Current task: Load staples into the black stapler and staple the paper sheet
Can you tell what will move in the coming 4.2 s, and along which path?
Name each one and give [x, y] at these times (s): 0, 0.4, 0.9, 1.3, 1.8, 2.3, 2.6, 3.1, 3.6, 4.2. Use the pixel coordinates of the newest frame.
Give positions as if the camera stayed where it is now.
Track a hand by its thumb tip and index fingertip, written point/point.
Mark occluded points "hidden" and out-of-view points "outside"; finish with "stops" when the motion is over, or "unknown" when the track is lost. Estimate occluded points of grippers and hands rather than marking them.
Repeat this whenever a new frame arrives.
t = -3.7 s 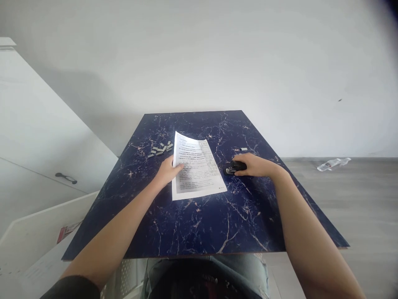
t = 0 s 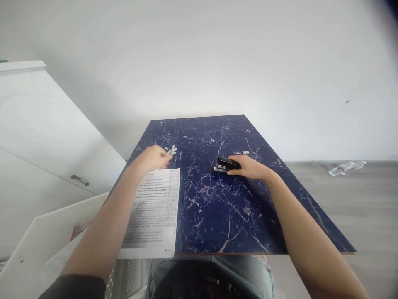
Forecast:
black stapler: [227, 165] [222, 164] [215, 160] [214, 160] [217, 159] [219, 160] [227, 157] [223, 156] [227, 151] [226, 173]
left hand: [180, 155]/[180, 159] [215, 173]/[214, 164] [208, 164]/[208, 160] [209, 164]/[208, 160] [208, 164]/[206, 159] [208, 165]/[206, 159] [207, 163]/[205, 158] [201, 159]/[203, 158] [201, 160]/[203, 158] [197, 162]/[199, 158]
right hand: [228, 172]/[232, 169] [222, 172]/[221, 166] [228, 151]/[218, 157] [224, 152]/[219, 157] [226, 151]/[223, 157] [229, 153]/[227, 158] [238, 149]/[233, 153] [229, 152]/[228, 149] [234, 148]/[234, 147] [226, 163]/[226, 165]

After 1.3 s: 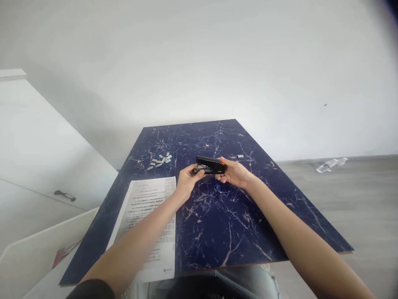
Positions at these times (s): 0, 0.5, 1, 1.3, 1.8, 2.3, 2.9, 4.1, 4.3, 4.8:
black stapler: [210, 166] [213, 165] [215, 166] [223, 162] [219, 162] [222, 157] [223, 179] [224, 190] [223, 190] [223, 182]
left hand: [205, 171]/[205, 166] [205, 171]/[202, 165] [205, 172]/[202, 166] [203, 170]/[201, 165] [197, 166]/[199, 165] [197, 167]/[199, 165] [193, 169]/[195, 165] [234, 156]/[236, 159] [236, 156]/[238, 158] [206, 162]/[208, 164]
right hand: [220, 158]/[215, 164] [222, 157]/[219, 163] [225, 158]/[223, 163] [233, 155]/[229, 159] [225, 158]/[224, 155] [230, 153]/[230, 152] [222, 168]/[223, 171] [221, 176]/[221, 179] [220, 177]/[221, 178] [221, 163]/[227, 172]

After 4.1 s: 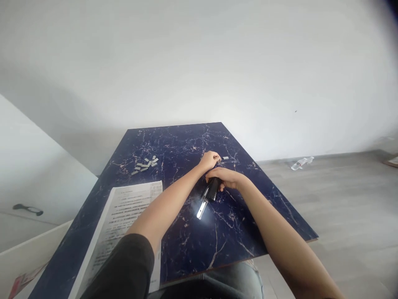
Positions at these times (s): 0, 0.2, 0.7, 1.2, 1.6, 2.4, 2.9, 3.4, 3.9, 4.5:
printed paper sheet: [126, 233] [126, 233] [126, 233] [126, 233] [129, 235] [208, 224] [244, 213] stops
black stapler: [210, 192] [209, 192] [209, 184] [211, 185] [212, 190] [223, 162] [191, 174] [190, 179] stops
left hand: [219, 158]/[221, 161] [222, 159]/[223, 160] [193, 165]/[195, 166] [154, 205]/[157, 206] [140, 225]/[142, 204] [221, 219]/[209, 194] [256, 214]/[239, 192] [173, 183]/[180, 187] [150, 179]/[155, 179] [175, 184]/[175, 182]
right hand: [207, 179]/[207, 181] [207, 179]/[207, 180] [208, 165]/[213, 174] [215, 166]/[219, 176] [214, 195]/[209, 188] [220, 169]/[224, 164] [193, 180]/[193, 175] [191, 183]/[190, 179] [192, 181]/[193, 172] [198, 183]/[200, 176]

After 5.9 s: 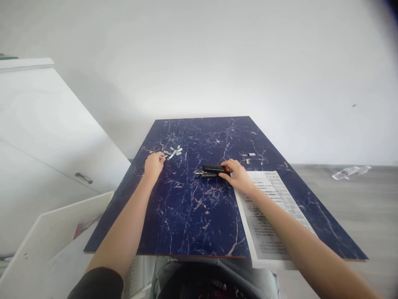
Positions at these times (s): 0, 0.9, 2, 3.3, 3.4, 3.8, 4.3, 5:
printed paper sheet: [269, 213] [269, 213] [239, 205] stops
black stapler: [214, 171] [214, 167] [313, 195] [303, 207] [303, 207] [301, 204] [299, 203] [293, 203]
left hand: [164, 160]/[165, 157] [196, 170]/[195, 170] [216, 198]/[224, 191] [199, 171]/[193, 177] [198, 172]/[190, 179] [196, 175]/[189, 181] [197, 175]/[189, 181] [209, 191]/[217, 188]
right hand: [221, 173]/[220, 169] [220, 171]/[219, 165] [320, 207]/[324, 202] unknown

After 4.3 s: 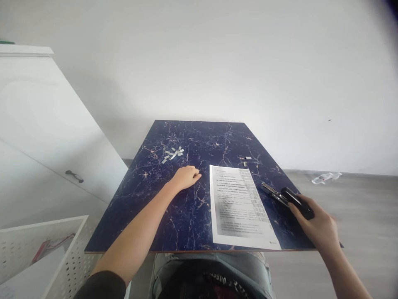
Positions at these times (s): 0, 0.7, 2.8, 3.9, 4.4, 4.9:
printed paper sheet: [238, 203] [239, 204] [225, 200] stops
black stapler: [292, 202] [288, 201] [294, 207] [273, 193] [275, 197] [284, 195]
left hand: [201, 175]/[193, 181] [213, 190]/[220, 188] [192, 165]/[193, 166] [187, 162]/[189, 162] [201, 181]/[206, 175] [202, 181]/[204, 175]
right hand: [290, 205]/[296, 198] [285, 205]/[292, 195] [323, 208]/[307, 203] [269, 194]/[272, 185] [273, 202]/[275, 189] [282, 199]/[287, 192]

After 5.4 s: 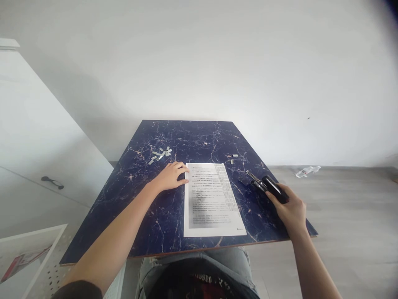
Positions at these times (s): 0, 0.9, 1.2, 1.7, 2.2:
left hand: [188, 180]/[191, 174] [188, 180]/[190, 174] [187, 179]/[190, 173] [173, 165]/[174, 165] [171, 163]/[172, 165]

